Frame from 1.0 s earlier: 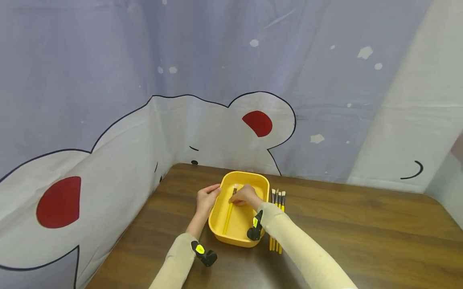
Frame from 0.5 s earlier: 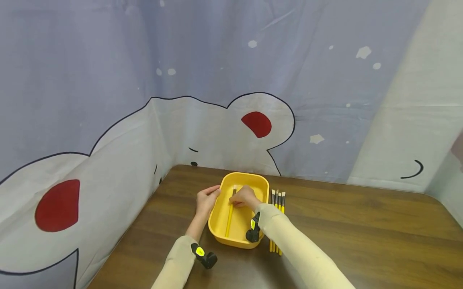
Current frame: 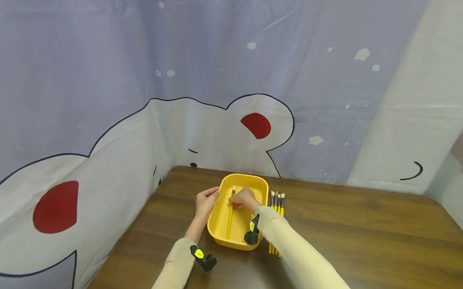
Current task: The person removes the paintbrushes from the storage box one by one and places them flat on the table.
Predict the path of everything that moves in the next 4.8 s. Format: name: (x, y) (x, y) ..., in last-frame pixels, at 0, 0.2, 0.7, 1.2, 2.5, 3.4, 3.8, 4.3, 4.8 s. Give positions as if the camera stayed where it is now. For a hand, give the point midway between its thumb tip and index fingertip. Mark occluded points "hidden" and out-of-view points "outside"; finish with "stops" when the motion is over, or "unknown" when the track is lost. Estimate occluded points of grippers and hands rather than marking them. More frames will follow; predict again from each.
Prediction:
yellow-handled paintbrush: (231, 213) (231, 213) (232, 212) (233, 211) (243, 206) (253, 204) (259, 202) (268, 202) (274, 206)
right hand: (230, 201) (229, 200) (230, 199) (230, 196) (239, 188) (250, 184) (256, 183) (264, 183) (271, 186)

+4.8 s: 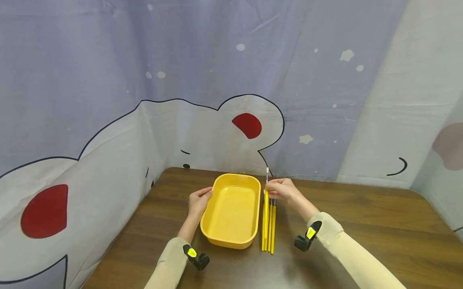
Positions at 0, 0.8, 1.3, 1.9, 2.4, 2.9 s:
yellow-handled paintbrush: (266, 204) (275, 211) (278, 215) (279, 219) stops
right hand: (263, 185) (270, 193) (274, 198) (275, 202) (275, 205) (274, 206)

